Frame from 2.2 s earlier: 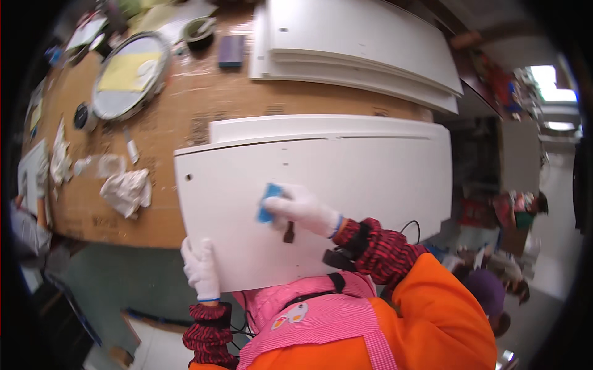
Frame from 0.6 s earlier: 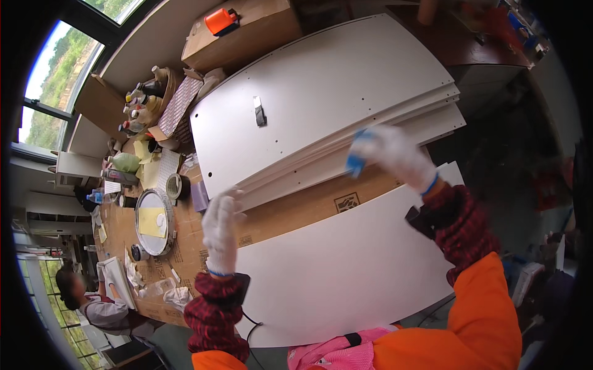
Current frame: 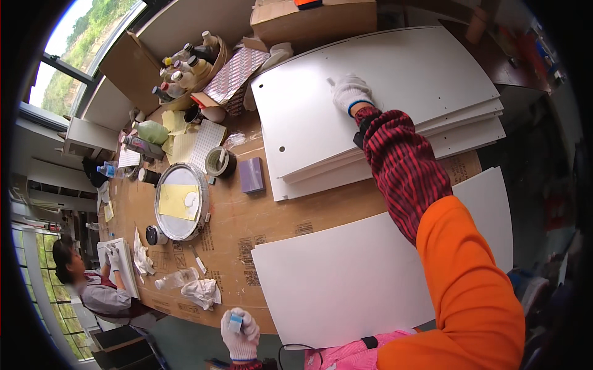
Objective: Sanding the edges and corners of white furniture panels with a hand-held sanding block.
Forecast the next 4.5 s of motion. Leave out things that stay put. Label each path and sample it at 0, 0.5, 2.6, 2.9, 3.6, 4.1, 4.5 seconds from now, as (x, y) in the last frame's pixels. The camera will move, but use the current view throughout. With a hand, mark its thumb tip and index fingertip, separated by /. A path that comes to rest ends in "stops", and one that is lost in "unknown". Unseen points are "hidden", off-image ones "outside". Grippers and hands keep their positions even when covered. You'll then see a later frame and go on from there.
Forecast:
blue sanding block: (235, 323) (227, 320) (341, 286) (337, 286) (332, 287) (330, 285) (328, 279)
metal scraper blade with dark handle: (334, 85) (331, 242) (461, 170) (492, 162) (484, 177) (478, 189) (483, 260)
left hand: (226, 311)/(239, 313) (220, 304)/(232, 314) (339, 270)/(352, 279) (335, 270)/(347, 279) (330, 272)/(343, 281) (329, 269)/(341, 278) (328, 264)/(341, 274)
right hand: (330, 83)/(341, 82) (318, 246)/(316, 236) (465, 181)/(463, 169) (496, 166)/(493, 160) (486, 180)/(485, 170) (495, 192)/(489, 187) (506, 261)/(504, 253)

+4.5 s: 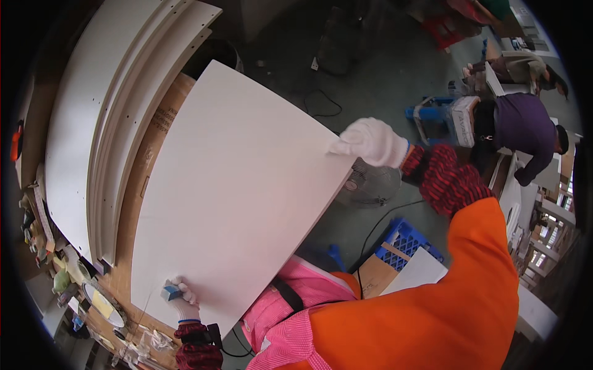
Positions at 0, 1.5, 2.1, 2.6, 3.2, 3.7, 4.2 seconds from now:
blue sanding block: (172, 292) (166, 293) (167, 292) (169, 290) (171, 291) (174, 287) (181, 279)
metal scraper blade with dark handle: (334, 151) (357, 139) hidden hidden hidden hidden (229, 321)
left hand: (166, 280)/(177, 281) (161, 279)/(172, 281) (162, 278)/(175, 280) (164, 277)/(176, 279) (164, 277)/(177, 279) (167, 275)/(181, 277) (170, 275)/(184, 271)
right hand: (349, 151)/(331, 147) (364, 149)/(363, 147) (328, 192)/(325, 187) (328, 202)/(330, 202) (273, 268)/(270, 263) (277, 251)/(272, 246) (240, 322)/(243, 321)

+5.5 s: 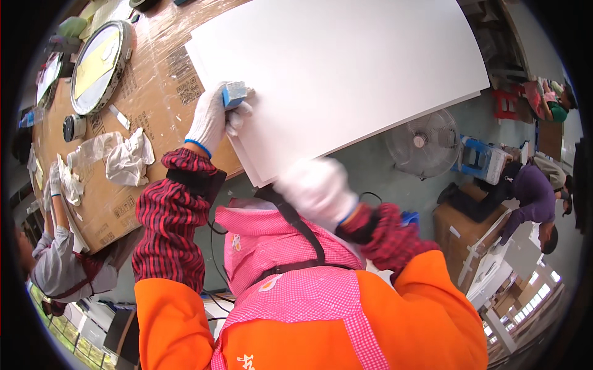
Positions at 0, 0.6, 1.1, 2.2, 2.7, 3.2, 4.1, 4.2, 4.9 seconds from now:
blue sanding block: (234, 94) (217, 108) (283, 158) (264, 215) (277, 158) (264, 169) (292, 162) (295, 159) (175, 182)
metal scraper blade with dark handle: hidden hidden hidden hidden (403, 22) (390, 19) (378, 7) (403, 9) (277, 14)
left hand: (227, 84)/(246, 95) (214, 90)/(236, 98) (291, 120)/(299, 149) (289, 170)/(287, 195) (265, 139)/(283, 150) (265, 140)/(280, 151) (276, 142)/(293, 148) (278, 141)/(295, 149) (169, 173)/(180, 169)
right hand: (292, 185)/(290, 184) (315, 137)/(316, 130) (303, 126)/(302, 122) (278, 139)/(271, 133) (397, 33)/(396, 35) (409, 40)/(409, 34) (364, 22)/(365, 13) (389, 15)/(393, 5) (284, 27)/(276, 12)

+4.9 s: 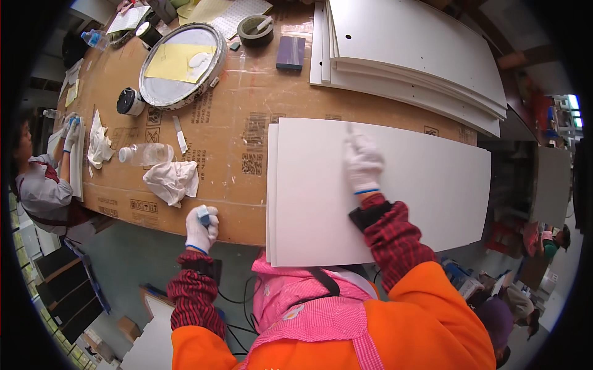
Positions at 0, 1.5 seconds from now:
blue sanding block: (204, 216) (214, 201)
metal scraper blade with dark handle: (351, 132) (340, 153)
right hand: (350, 147)/(351, 130) (332, 175)/(330, 165)

